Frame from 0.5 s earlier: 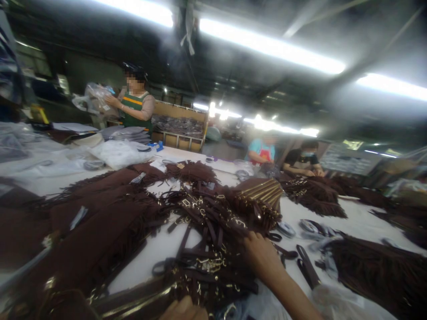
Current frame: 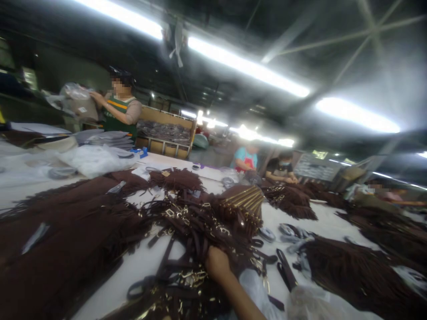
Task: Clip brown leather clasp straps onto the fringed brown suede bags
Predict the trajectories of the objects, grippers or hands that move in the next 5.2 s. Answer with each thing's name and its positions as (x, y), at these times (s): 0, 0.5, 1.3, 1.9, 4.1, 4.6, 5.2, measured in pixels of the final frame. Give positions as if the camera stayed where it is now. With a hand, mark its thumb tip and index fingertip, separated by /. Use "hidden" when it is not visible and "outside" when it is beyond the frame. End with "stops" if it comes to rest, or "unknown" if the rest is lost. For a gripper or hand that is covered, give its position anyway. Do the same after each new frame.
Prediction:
brown leather strap with gold clasp: (203, 251) (214, 306) outside outside hidden hidden hidden
right hand: (212, 257)/(210, 256) (206, 293)/(206, 316) outside outside outside unknown

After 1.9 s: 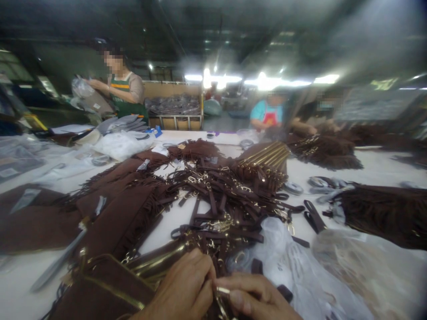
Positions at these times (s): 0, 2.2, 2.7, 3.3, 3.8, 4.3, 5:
brown leather strap with gold clasp: hidden hidden hidden (233, 214) (228, 231) (234, 274) (239, 278)
right hand: (231, 294)/(219, 302) (230, 264)/(230, 269) unknown

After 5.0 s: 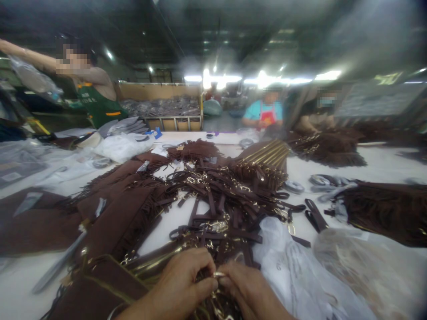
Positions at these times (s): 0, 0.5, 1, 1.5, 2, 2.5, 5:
brown leather strap with gold clasp: (235, 279) (265, 273) (265, 277) (267, 284) (265, 299) (268, 306) hidden
left hand: (214, 281)/(214, 282) (216, 270)/(211, 283) (216, 268)/(211, 281) (213, 265)/(211, 279) (207, 283)/(211, 279) (211, 279)/(212, 283) (200, 272)/(204, 274)
right hand: (225, 280)/(219, 289) (234, 290)/(218, 270) (231, 285)/(218, 264) (227, 283)/(218, 265) (228, 285)/(220, 269) (223, 283)/(220, 275) (214, 237)/(211, 230)

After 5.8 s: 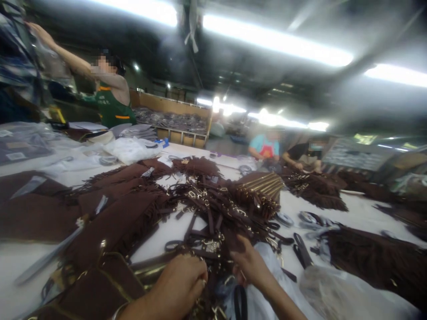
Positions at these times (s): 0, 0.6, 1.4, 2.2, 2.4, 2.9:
brown leather strap with gold clasp: (239, 283) (219, 294) (218, 287) (221, 292) (220, 291) (217, 291)
left hand: (199, 284)/(203, 288) (198, 279)/(203, 284) (200, 281)/(205, 284) (201, 282)/(205, 288) (205, 279)/(206, 287) (205, 278)/(204, 287)
right hand: (228, 249)/(229, 243) (214, 286)/(208, 286) (211, 283)/(201, 281) (211, 278)/(210, 290) (213, 283)/(209, 286) (214, 287)/(208, 287)

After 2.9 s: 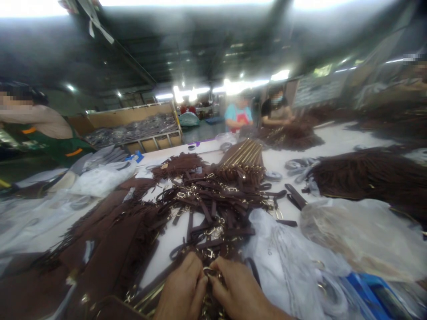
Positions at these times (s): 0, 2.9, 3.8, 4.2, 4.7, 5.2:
brown leather strap with gold clasp: hidden (229, 205) (203, 235) (212, 246) (209, 269) (212, 272)
right hand: (215, 278)/(211, 280) (231, 210)/(228, 211) (205, 240)/(203, 245) (218, 253)/(210, 250) (203, 259)/(205, 272) (200, 277)/(199, 273)

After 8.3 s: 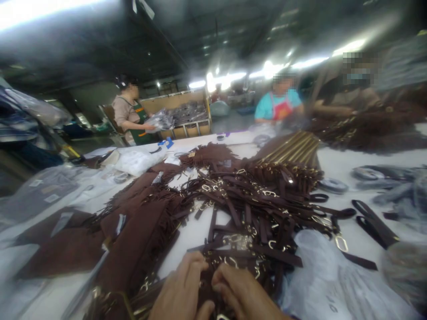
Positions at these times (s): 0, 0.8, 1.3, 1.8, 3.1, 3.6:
brown leather strap with gold clasp: hidden (231, 242) (249, 211) (273, 213) (239, 229) (252, 221)
left hand: (195, 308)/(207, 277) (208, 305)/(208, 309) unknown
right hand: (218, 290)/(218, 297) (239, 254)/(229, 250) (243, 205)/(245, 208) (273, 209)/(276, 199) (235, 216)/(241, 224) (241, 208)/(243, 214)

